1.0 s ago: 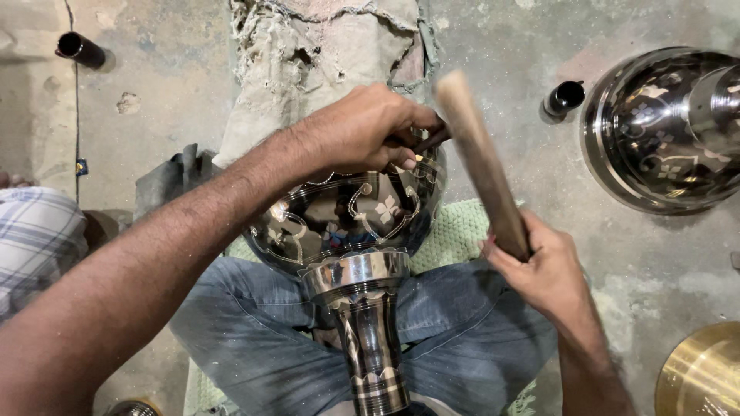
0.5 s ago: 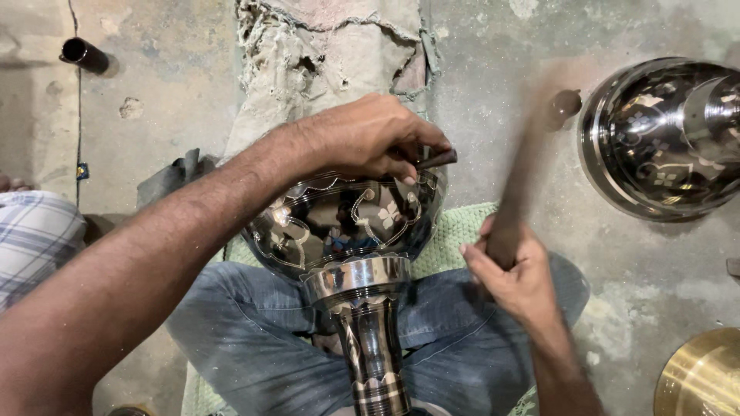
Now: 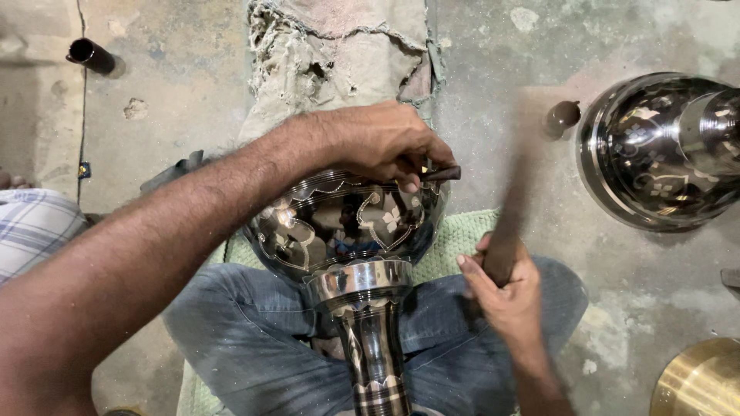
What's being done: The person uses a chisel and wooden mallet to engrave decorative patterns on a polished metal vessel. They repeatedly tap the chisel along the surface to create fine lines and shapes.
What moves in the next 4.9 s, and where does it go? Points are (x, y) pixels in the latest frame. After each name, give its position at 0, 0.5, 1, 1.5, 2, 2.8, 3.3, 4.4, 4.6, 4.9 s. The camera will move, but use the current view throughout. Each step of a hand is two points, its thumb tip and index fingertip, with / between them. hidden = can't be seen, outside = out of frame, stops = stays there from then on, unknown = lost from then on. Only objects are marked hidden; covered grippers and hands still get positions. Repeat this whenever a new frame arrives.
small dark metal chisel: (439, 174) (436, 185) (432, 189) (426, 197) (426, 192) (420, 155) (417, 158) (409, 126) (379, 103) (399, 142)
wooden stick mallet: (517, 191) (473, 203) (533, 227) (468, 213) (522, 229) (510, 159) (480, 181) (517, 202) (593, 216) (557, 192)
left hand: (415, 190)/(444, 168) (413, 188)/(435, 184) (407, 189)/(426, 186) (400, 187)/(425, 197) (402, 182)/(422, 188) (402, 182)/(419, 150) (398, 181)/(417, 155) (390, 149)/(421, 128) (380, 130)/(387, 79) (405, 159)/(400, 116)
right hand: (469, 257)/(479, 249) (446, 272)/(458, 263) (455, 269)/(467, 263) (440, 270)/(456, 261) (451, 274)/(463, 268) (499, 241)/(522, 188) (490, 250)/(504, 203) (505, 264)/(526, 228) (522, 258)/(544, 246) (529, 269)/(541, 251)

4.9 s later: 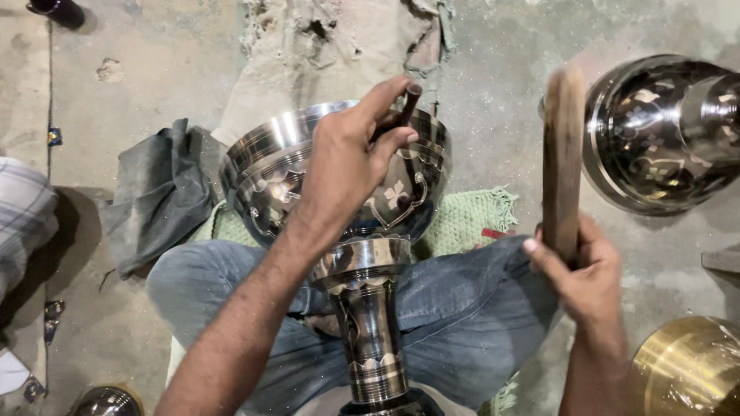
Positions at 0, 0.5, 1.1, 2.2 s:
small dark metal chisel: (407, 107) (394, 120) (377, 143) (389, 143)
wooden stick mallet: (563, 168) (528, 105) (456, 120) (452, 89)
left hand: (412, 127)/(410, 78) (393, 134)/(394, 100) (395, 135)/(382, 117) (396, 147)/(392, 128)
right hand: (530, 246)/(543, 228) (573, 182)/(581, 105) (539, 145)/(516, 103) (546, 158)/(544, 97)

